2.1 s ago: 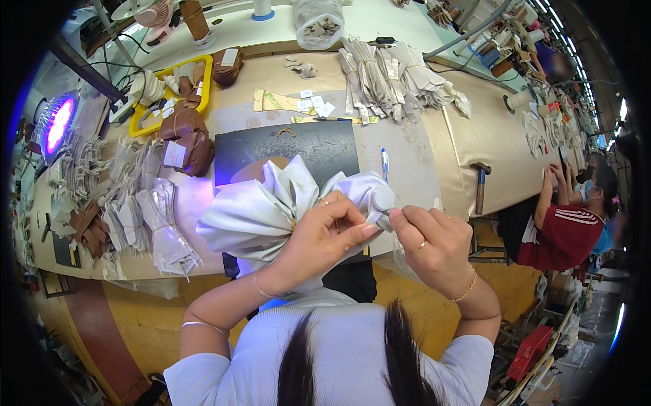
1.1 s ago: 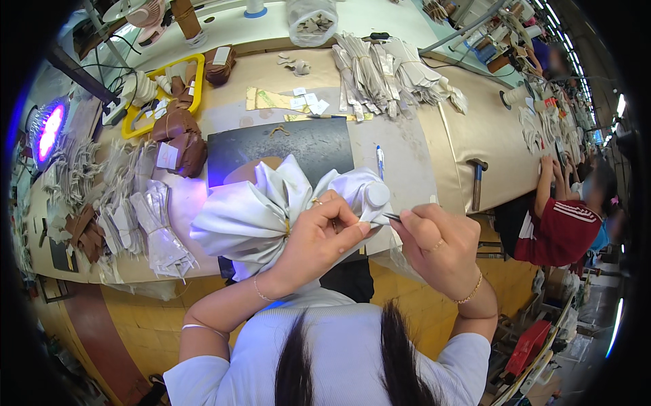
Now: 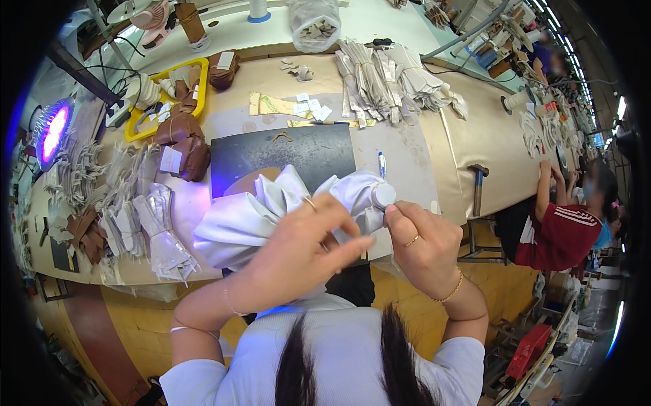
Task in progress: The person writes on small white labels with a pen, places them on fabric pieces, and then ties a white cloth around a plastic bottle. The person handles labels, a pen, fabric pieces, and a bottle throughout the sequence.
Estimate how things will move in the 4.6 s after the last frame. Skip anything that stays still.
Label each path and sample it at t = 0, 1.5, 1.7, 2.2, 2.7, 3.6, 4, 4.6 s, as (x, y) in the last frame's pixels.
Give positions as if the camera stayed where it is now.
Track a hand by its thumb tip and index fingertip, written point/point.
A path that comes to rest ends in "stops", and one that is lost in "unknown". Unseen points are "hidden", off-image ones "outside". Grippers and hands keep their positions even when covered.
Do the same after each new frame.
white satin cloth bundle: (270, 215) (339, 254) (333, 256) (316, 260) (331, 273) (318, 261) (331, 273) (325, 259)
thread snips: hidden (370, 197) (364, 202) (374, 200) (378, 200) (383, 201) hidden hidden
left hand: (365, 248)/(348, 241) (361, 237)/(371, 211) (356, 229)/(360, 214) (355, 201)/(345, 209) (367, 216)/(363, 232) (366, 204)/(352, 198) (378, 230)/(368, 232) (356, 202)/(351, 189)
right hand: (391, 218)/(392, 215) (380, 216)/(380, 198) (381, 224)/(374, 204) (388, 212)/(385, 196) (389, 212)/(387, 199) (398, 207)/(399, 200) (391, 215)/(392, 207) (394, 210)/(395, 206)

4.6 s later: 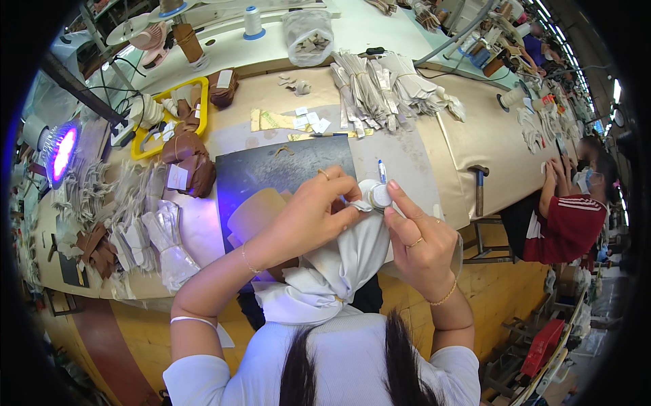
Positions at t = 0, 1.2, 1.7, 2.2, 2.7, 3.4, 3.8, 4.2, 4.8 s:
white satin cloth bundle: (331, 266) (331, 270) (336, 276) (338, 280) (350, 283) (283, 285) (277, 324) (195, 340) (265, 303)
thread snips: hidden (381, 219) (383, 224) (381, 223) (416, 236) (364, 269) (322, 292) (218, 324) (183, 327)
curled brown paper sheets: (259, 218) (259, 218) (259, 218) (259, 218) (259, 218) (287, 202) (279, 213) stops
left hand: (358, 211)/(353, 199) (366, 215)/(356, 194) (369, 234)/(361, 230) (369, 229)/(360, 226) (389, 239)/(391, 232) (275, 194)/(242, 153) (273, 327)/(253, 270) (177, 352)/(165, 344) (264, 301)/(259, 297)
right hand: (395, 216)/(394, 212) (388, 224)/(393, 217) (390, 225)/(393, 219) (386, 229)/(391, 220) (377, 232)/(399, 199) (312, 329)/(298, 327) (290, 319)/(285, 321) (242, 298)/(225, 284) (210, 289)/(216, 277)

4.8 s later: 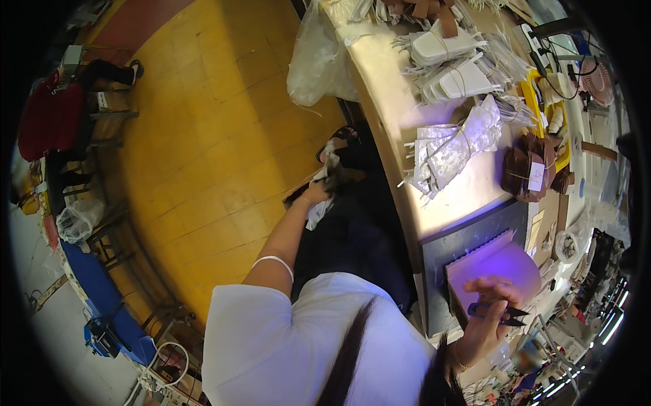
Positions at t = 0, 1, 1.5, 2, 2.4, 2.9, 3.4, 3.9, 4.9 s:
white satin cloth bundle: (323, 193) (342, 190) (324, 196) hidden hidden hidden hidden hidden hidden
thread snips: (498, 314) (501, 293) (504, 305) (493, 330) (519, 267) (527, 231) (527, 245) stops
plastic bottle with blue label: (493, 348) (493, 348) (493, 348) (493, 348) (493, 348) (493, 348) (491, 341) (562, 313) (589, 176)
left hand: (326, 193)/(326, 182) (325, 211)/(325, 209) (322, 184)/(319, 182) (317, 211)/(311, 216) (329, 175)/(327, 177) (403, 279)/(390, 258) unknown
right hand: (504, 307)/(497, 288) (503, 286)/(495, 273) (504, 300)/(498, 284) (490, 319)/(482, 306) outside (521, 238)/(527, 231) (460, 369)/(496, 329) (556, 319)/(575, 307) (588, 170)/(596, 185)

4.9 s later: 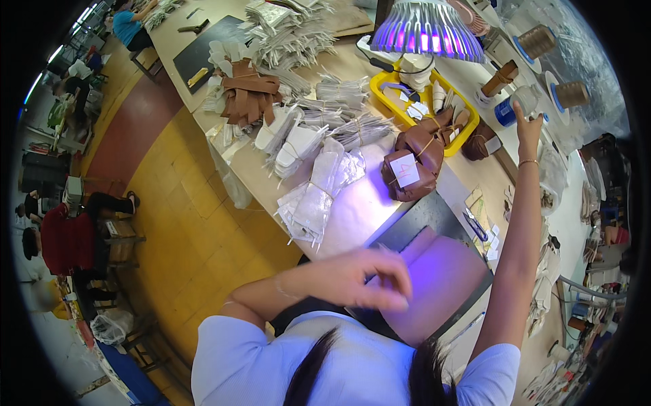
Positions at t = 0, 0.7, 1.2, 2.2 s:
tied bundle of shiny white fabric pieces: (320, 191) (319, 191) (312, 209) (314, 201)
left hand: (393, 301)/(397, 293) (329, 199)/(314, 177) (311, 220)/(319, 192) (322, 197)/(321, 184)
right hand: (509, 101)/(533, 106) (471, 318)/(485, 295) (405, 343)/(451, 300) (407, 318)/(448, 295)

